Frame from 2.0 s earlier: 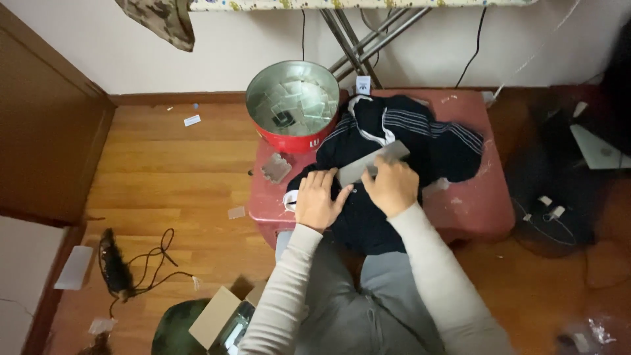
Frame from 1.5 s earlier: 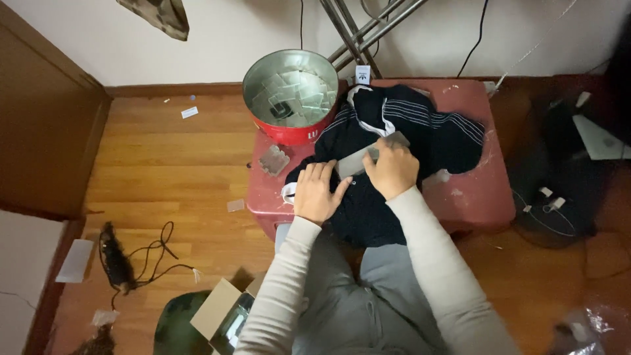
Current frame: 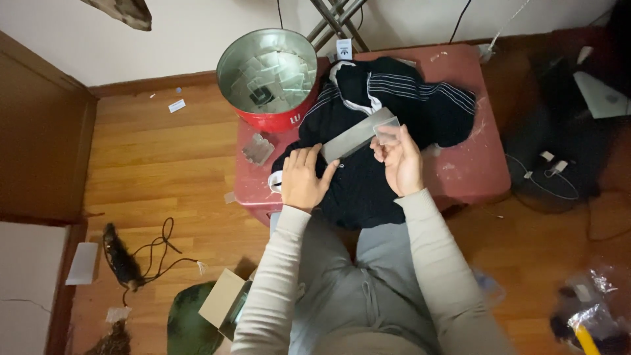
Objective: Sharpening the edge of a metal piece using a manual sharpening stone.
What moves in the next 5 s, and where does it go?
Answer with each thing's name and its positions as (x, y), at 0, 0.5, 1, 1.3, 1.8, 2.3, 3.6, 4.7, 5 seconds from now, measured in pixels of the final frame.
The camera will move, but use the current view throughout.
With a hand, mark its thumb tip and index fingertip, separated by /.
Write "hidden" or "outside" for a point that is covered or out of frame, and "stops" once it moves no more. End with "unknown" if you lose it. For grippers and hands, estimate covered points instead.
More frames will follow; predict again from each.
small clear square plate: (387, 132) (387, 137) (373, 143) (363, 152) (353, 169) (350, 177) (360, 146) (358, 148) (362, 144)
left hand: (340, 162)/(320, 144) (339, 162)/(320, 145) (339, 163)/(319, 147) (339, 165)/(319, 144) (349, 185)/(323, 141) (347, 186)/(324, 142) (339, 166)/(322, 146) stops
right hand: (407, 126)/(382, 128) (407, 126)/(382, 135) (389, 135)/(367, 142) (375, 141)/(358, 155) (353, 156)/(351, 174) (347, 166)/(354, 186) (347, 152)/(361, 139) stops

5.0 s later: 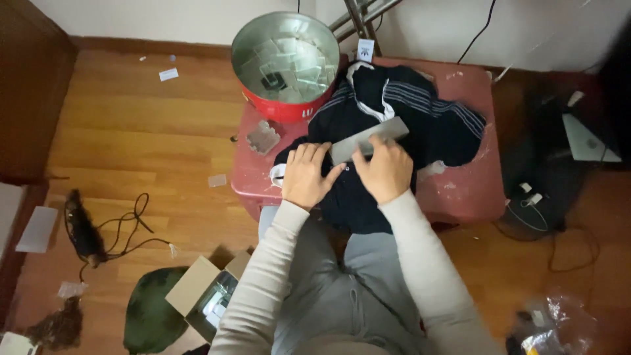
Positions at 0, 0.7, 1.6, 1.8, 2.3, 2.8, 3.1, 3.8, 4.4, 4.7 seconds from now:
small clear square plate: (369, 147) (365, 148) (367, 147) (371, 140) (366, 147) (372, 138) (370, 140) (371, 138) (373, 132) (375, 133)
right hand: (355, 151)/(369, 142) (353, 149)/(369, 145) (354, 150)/(370, 145) (360, 141)/(375, 138) (355, 149)/(371, 146) (360, 140)/(376, 136) (358, 142)/(374, 140) (360, 140)/(375, 136) (363, 134)/(379, 129) (364, 134)/(380, 128)

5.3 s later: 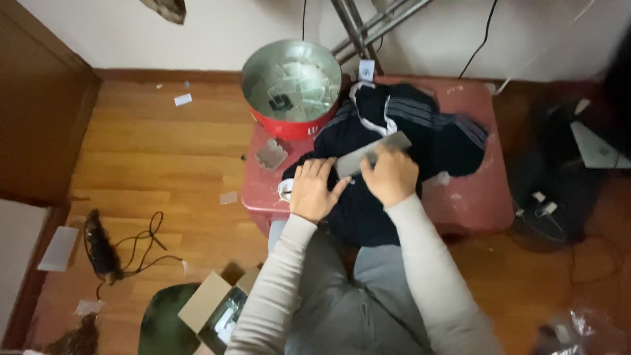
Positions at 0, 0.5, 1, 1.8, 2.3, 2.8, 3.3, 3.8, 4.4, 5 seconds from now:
small clear square plate: (375, 156) (377, 153) (376, 156) (385, 153) (387, 152) (388, 149) (388, 148) (385, 149) (389, 140) (384, 162)
right hand: (363, 159)/(377, 156) (366, 155)/(381, 153) (366, 158)/(380, 154) (372, 157)/(386, 153) (376, 154)/(391, 151) (375, 149)/(390, 148) (376, 151)/(391, 146) (374, 150)/(389, 148) (379, 142)/(395, 135) (370, 160)/(390, 152)

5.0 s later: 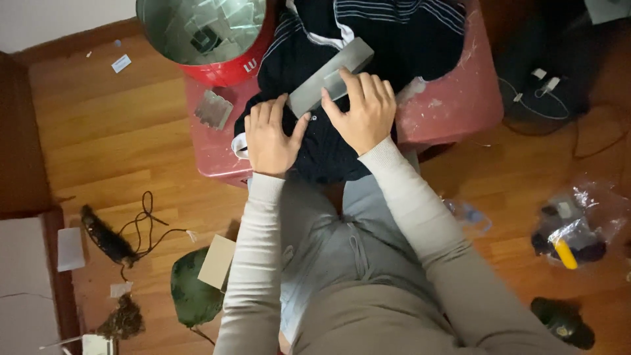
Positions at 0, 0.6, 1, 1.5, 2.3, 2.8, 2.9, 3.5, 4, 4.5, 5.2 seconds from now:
small clear square plate: (337, 85) (322, 99) (312, 100) (312, 93) (307, 103) (305, 97) (307, 104) (305, 100) (302, 92) (301, 105) (302, 92)
left hand: (312, 115)/(288, 97) (308, 116)/(286, 97) (305, 117)/(283, 94) (304, 115)/(283, 92) (303, 115)/(283, 92) (302, 113)/(284, 94) (303, 115)/(283, 93) (300, 116)/(283, 91) (302, 119)/(285, 94) (296, 115)/(285, 91) (301, 117)/(282, 94)
right hand: (321, 87)/(342, 70) (304, 106)/(321, 87) (297, 107)/(313, 89) (297, 102)/(315, 87) (292, 110)/(309, 97) (290, 103)/(309, 91) (294, 112)/(312, 100) (290, 106)/(310, 96) (291, 101)/(307, 88) (288, 111)/(305, 99) (292, 100)/(308, 88)

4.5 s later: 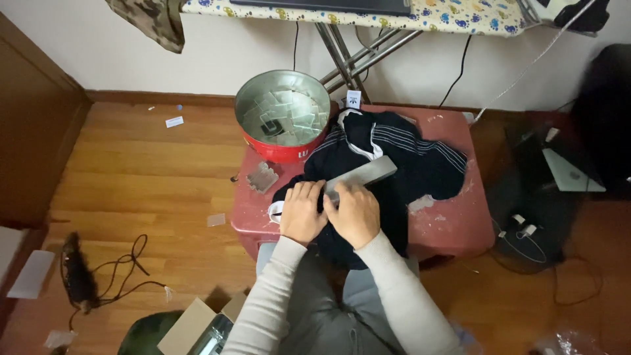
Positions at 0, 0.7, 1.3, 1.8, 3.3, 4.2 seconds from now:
small clear square plate: (335, 195) (338, 186) (338, 187) (335, 195) (344, 191) (346, 186)
right hand: (324, 197)/(338, 192) (329, 190)/(343, 184) (328, 190)/(342, 184) (325, 199)/(340, 195) (332, 193)/(347, 190) (336, 191)/(349, 188)

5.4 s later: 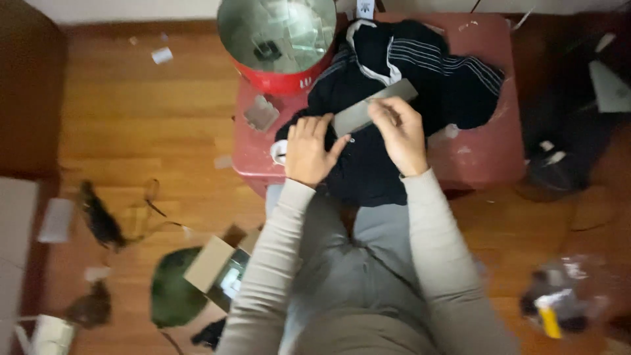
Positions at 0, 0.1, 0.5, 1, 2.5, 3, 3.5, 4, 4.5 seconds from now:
small clear square plate: (376, 105) (384, 115) (398, 111) (369, 126) (359, 137) (366, 129) (372, 125) (429, 90) (398, 97)
left hand: (348, 139)/(332, 116) (345, 138)/(327, 115) (344, 133)/(326, 111) (345, 133)/(334, 113) (355, 150)/(331, 103) (329, 121)/(327, 123) (346, 128)/(330, 108) (356, 132)/(333, 108) (350, 135)/(334, 107)
right hand: (371, 109)/(371, 106) (400, 102)/(390, 113) (423, 103)/(399, 109) (373, 120)/(365, 123) (360, 135)/(358, 144) (367, 124)/(359, 136) (366, 126)/(363, 124) (435, 91)/(427, 87) (381, 112)/(404, 89)

